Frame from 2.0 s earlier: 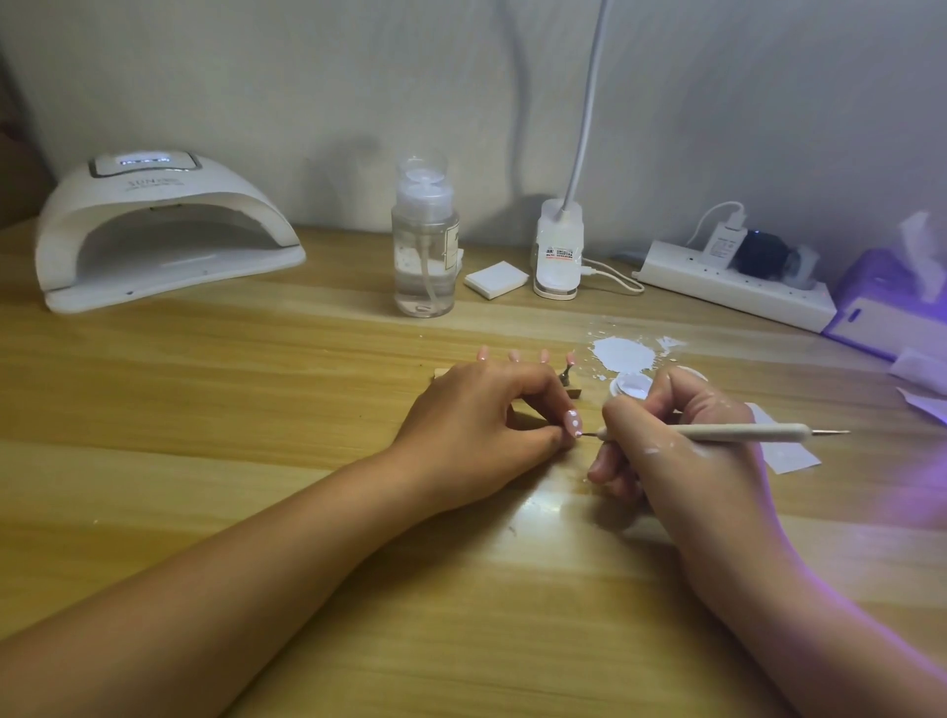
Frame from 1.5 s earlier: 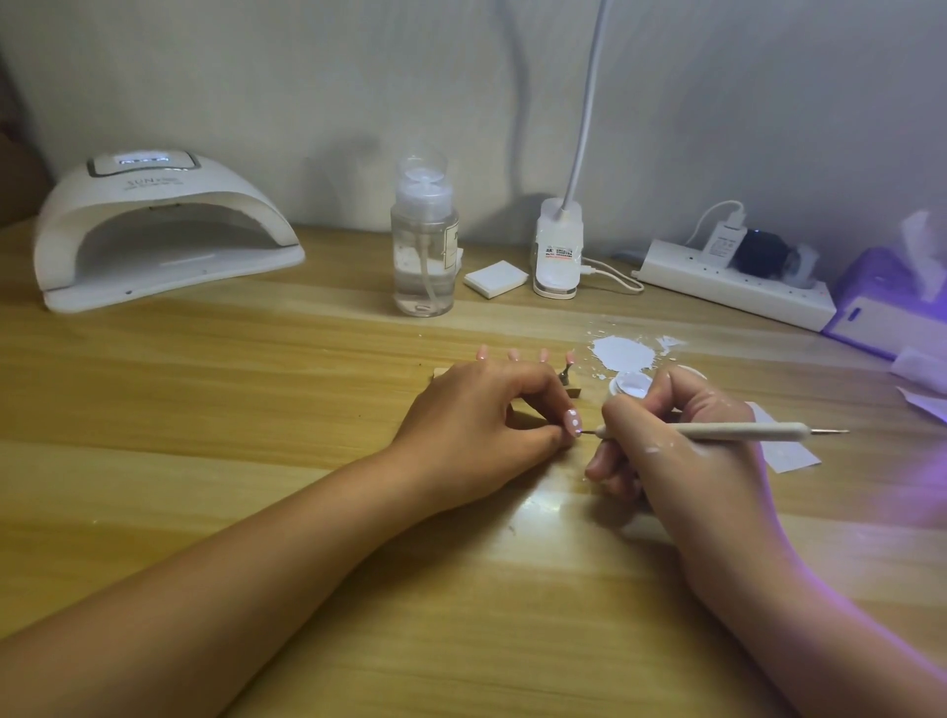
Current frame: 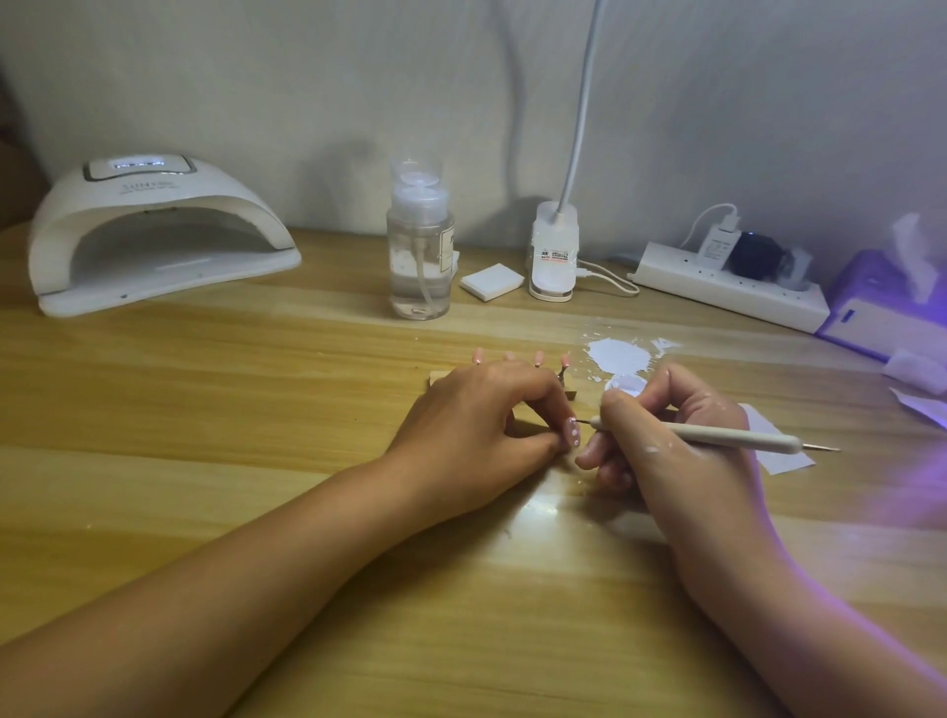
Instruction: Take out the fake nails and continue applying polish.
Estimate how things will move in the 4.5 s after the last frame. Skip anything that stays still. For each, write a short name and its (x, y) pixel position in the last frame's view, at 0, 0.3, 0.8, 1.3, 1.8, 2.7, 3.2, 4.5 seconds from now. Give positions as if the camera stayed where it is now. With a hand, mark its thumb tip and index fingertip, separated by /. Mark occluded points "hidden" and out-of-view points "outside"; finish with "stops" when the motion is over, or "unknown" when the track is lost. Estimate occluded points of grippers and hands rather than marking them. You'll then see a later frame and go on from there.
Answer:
white nail dotting pen: (707, 435) (709, 435) (716, 435) (709, 436) (709, 436) (776, 438) (784, 430) (765, 426)
pink fake nail on metal peg: (571, 434) (572, 435) (568, 429) (568, 429) (569, 429) (573, 421) (442, 344) hidden
left hand: (559, 431)/(581, 437) (562, 432)/(579, 435) (567, 430)/(580, 431) (565, 430)/(578, 430) (564, 429)/(576, 430) (571, 427)/(576, 427) (458, 354)/(452, 348) (487, 368)/(479, 366)
right hand: (602, 399)/(635, 428) (603, 397)/(636, 428) (606, 415)/(638, 445) (604, 426)/(633, 446) (600, 420)/(639, 445) (668, 371)/(700, 404) (680, 366)/(711, 397) (660, 366)/(682, 404)

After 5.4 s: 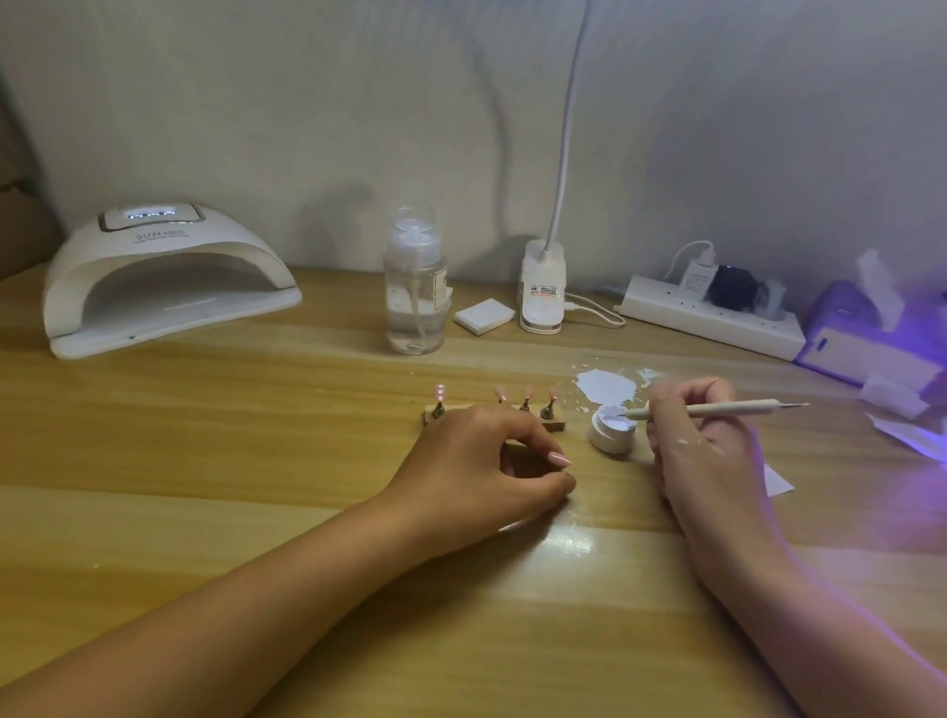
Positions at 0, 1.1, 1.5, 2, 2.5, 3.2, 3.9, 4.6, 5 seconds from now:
white nail dotting pen: (709, 410) (700, 433) (685, 453) (682, 455) (680, 455) (678, 456) (709, 454) (706, 406) (699, 406)
left hand: (572, 480)/(571, 470) (551, 467)/(555, 461) (556, 464)/(558, 463) (552, 466)/(556, 466) (550, 469)/(555, 464) (546, 469)/(554, 464) (558, 467)/(552, 463) (551, 473)/(559, 467) (554, 473)/(564, 456)
right hand: (659, 380)/(658, 405) (600, 379)/(621, 408) (584, 429)/(613, 448) (582, 437)/(607, 448) (582, 436)/(606, 450) (580, 437)/(606, 449) (604, 401)/(631, 430) (650, 377)/(653, 407) (641, 380)/(647, 408)

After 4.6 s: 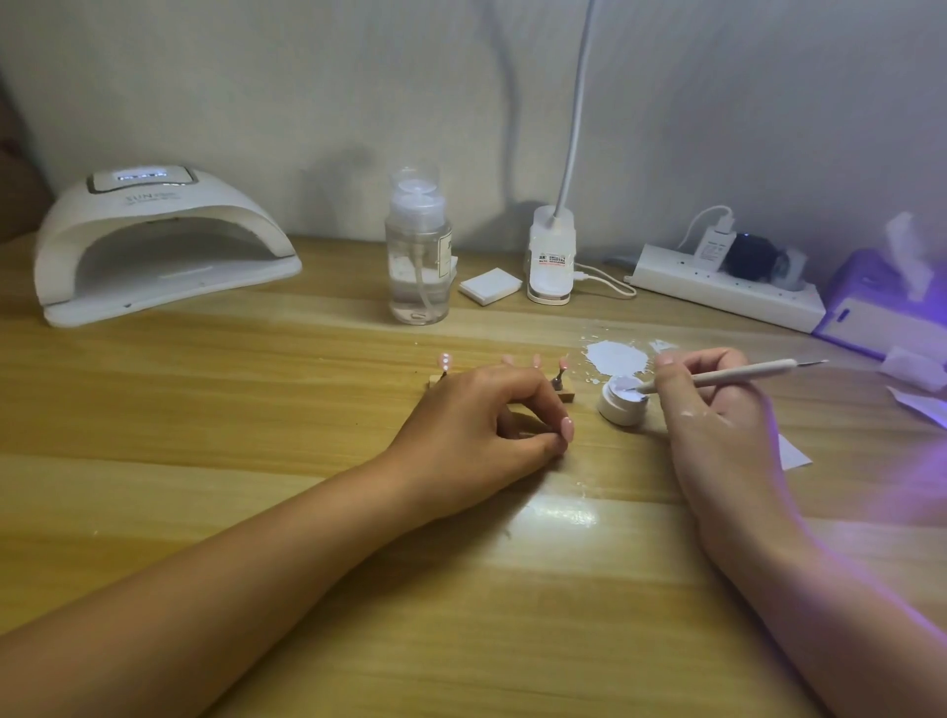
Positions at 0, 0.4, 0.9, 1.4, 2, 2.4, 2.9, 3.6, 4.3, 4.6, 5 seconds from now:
white nail dotting pen: (724, 376) (717, 376) (771, 375) (705, 425) stops
right hand: (665, 346)/(667, 378) (655, 349)/(660, 378) (719, 314)/(707, 338) (599, 401)/(634, 425) (595, 405)/(628, 424) (595, 403)/(624, 424) (595, 403)/(624, 422) (597, 405)/(632, 429) stops

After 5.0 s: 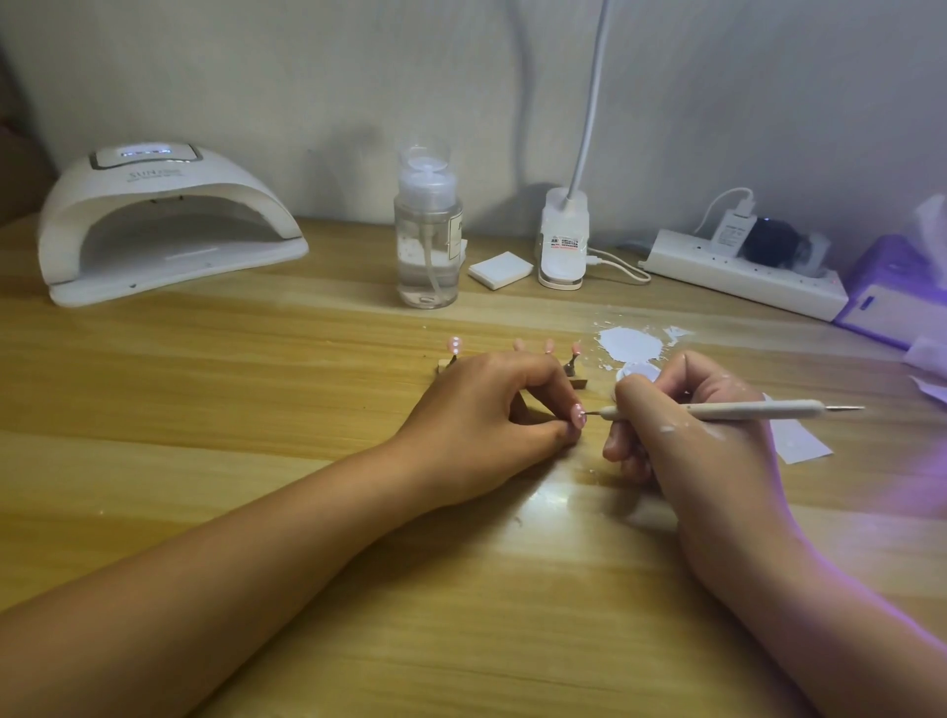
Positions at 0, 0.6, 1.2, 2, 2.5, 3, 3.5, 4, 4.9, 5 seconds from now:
white nail dotting pen: (724, 410) (751, 408) (752, 391) (757, 389) (804, 396) (725, 412) stops
right hand: (615, 395)/(646, 415) (640, 363)/(667, 397) (662, 347)/(691, 381) (669, 355)/(697, 381) (694, 351)/(727, 377) (611, 393)/(654, 415) (619, 402)/(648, 415) (612, 389)/(648, 409) (613, 394)/(651, 421) (614, 395)/(651, 420)

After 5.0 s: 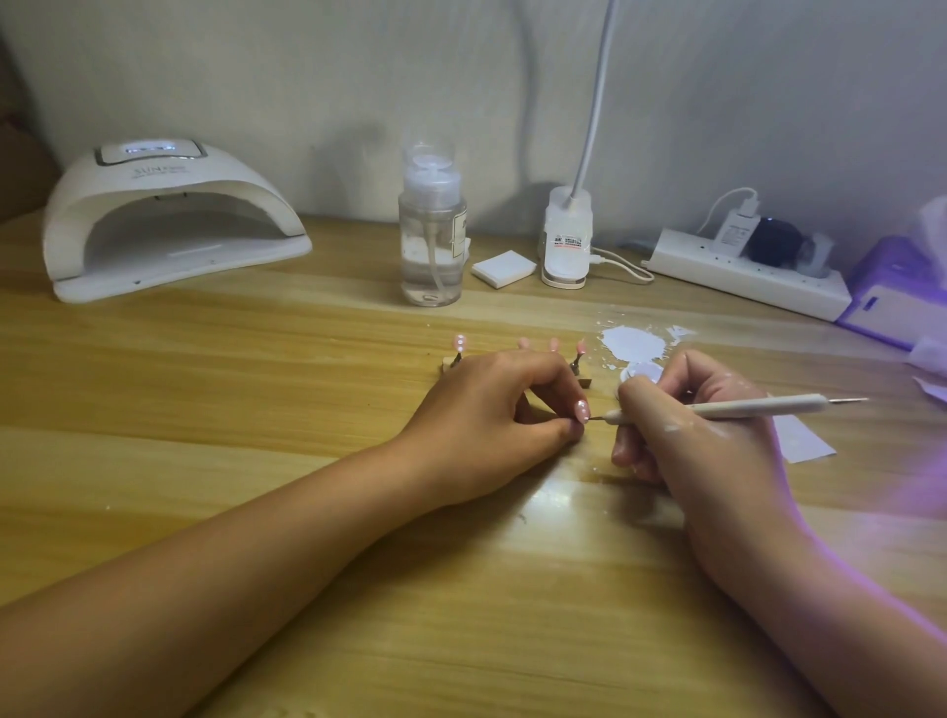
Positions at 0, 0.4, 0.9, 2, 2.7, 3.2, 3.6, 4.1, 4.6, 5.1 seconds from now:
white nail dotting pen: (727, 409) (729, 408) (727, 408) (730, 409) (735, 408) (729, 408) (729, 409) (730, 408) (730, 408) (775, 409)
right hand: (618, 393)/(655, 419) (617, 388)/(659, 417) (623, 397)/(650, 417) (617, 381)/(657, 407) (629, 380)/(665, 408) (622, 394)/(661, 422) (620, 393)/(662, 423) (623, 400)/(647, 423) (623, 394)/(662, 425) (662, 366)/(701, 404)

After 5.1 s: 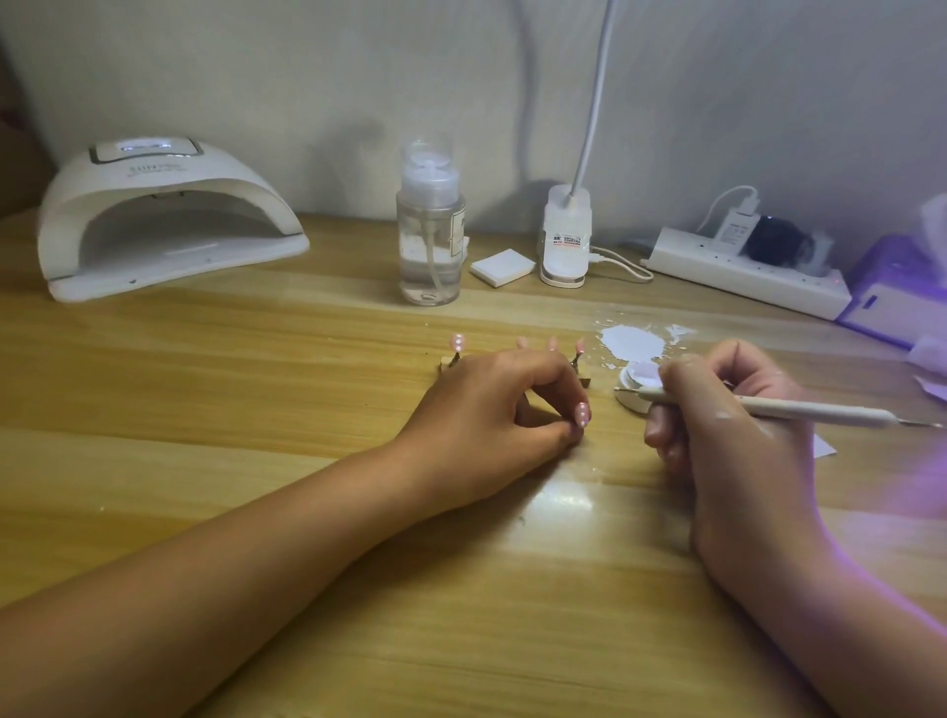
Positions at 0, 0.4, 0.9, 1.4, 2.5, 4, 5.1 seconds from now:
white nail dotting pen: (775, 409) (811, 409) (791, 406) (737, 407) (775, 408) (768, 408) (796, 399)
pink fake nail on metal peg: (582, 416) (586, 396) (568, 370) (582, 419) (505, 303) (495, 357) hidden
wooden nail holder bar: (583, 380) (583, 380) (583, 380) (583, 380) (583, 380) (514, 368) (513, 369)
left hand: (575, 430)/(589, 424) (582, 406)/(590, 400) (564, 380)/(572, 372) (577, 436)/(589, 426) (516, 312)/(511, 310) (487, 367)/(480, 344) (497, 353)/(492, 352)
right hand: (662, 366)/(701, 404) (698, 340)/(738, 389) (680, 338)/(712, 390) (634, 382)/(678, 419) (666, 361)/(700, 400) (659, 355)/(687, 398) (704, 308)/(704, 350)

